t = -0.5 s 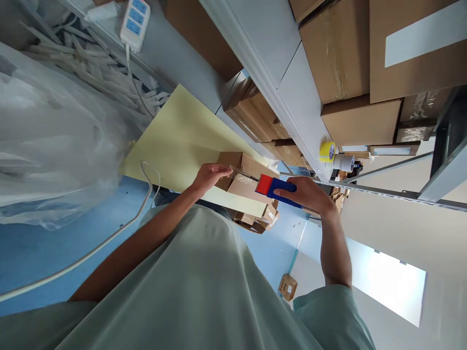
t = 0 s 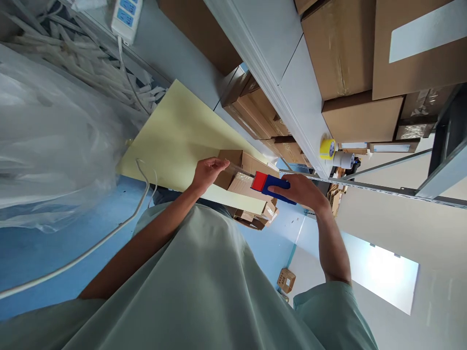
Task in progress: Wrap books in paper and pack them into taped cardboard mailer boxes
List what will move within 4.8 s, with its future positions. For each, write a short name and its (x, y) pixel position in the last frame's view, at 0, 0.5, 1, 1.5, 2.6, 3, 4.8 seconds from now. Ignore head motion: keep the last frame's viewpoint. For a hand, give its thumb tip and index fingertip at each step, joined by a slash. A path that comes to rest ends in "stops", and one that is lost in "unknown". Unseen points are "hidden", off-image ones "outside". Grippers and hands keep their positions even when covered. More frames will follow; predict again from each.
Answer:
brown cardboard mailer box: (243, 174) (242, 173) (242, 173) (246, 175) (255, 179) (252, 179) (257, 181)
blue and red tape dispenser: (271, 186) (273, 178) (269, 178) (272, 180) (262, 183) (281, 189) (276, 186)
left hand: (230, 160)/(225, 165) (228, 163)/(226, 169) (227, 166)/(221, 159) (239, 177)/(242, 166) (243, 167)/(229, 158) (240, 165)/(225, 160) (235, 169)/(228, 169)
right hand: (270, 186)/(285, 192) (270, 178)/(286, 184) (266, 177)/(282, 183) (269, 181)/(284, 185) (262, 184)/(262, 180) (282, 191)/(281, 190) (276, 185)/(273, 192)

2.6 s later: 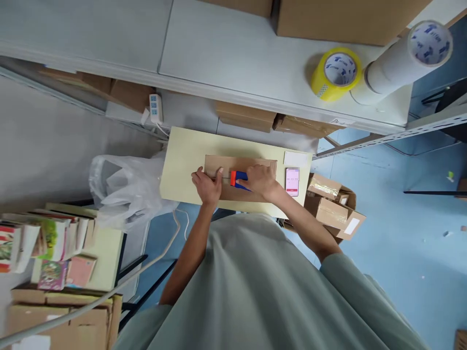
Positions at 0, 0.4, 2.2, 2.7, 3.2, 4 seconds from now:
brown cardboard mailer box: (239, 178) (239, 179) (240, 180) (206, 168) (200, 170) (207, 182)
blue and red tape dispenser: (242, 180) (267, 181) (283, 178) (257, 174) (250, 184) (268, 198)
left hand: (220, 169)/(205, 165) (214, 168)/(207, 167) (215, 174)/(214, 175) (182, 175)/(184, 170) (180, 185)/(177, 179) (194, 203)/(174, 193)
right hand: (234, 182)/(249, 176) (261, 184)/(277, 182) (281, 177)/(283, 186) (255, 174)/(262, 171) (246, 185)/(249, 184) (266, 202)/(273, 197)

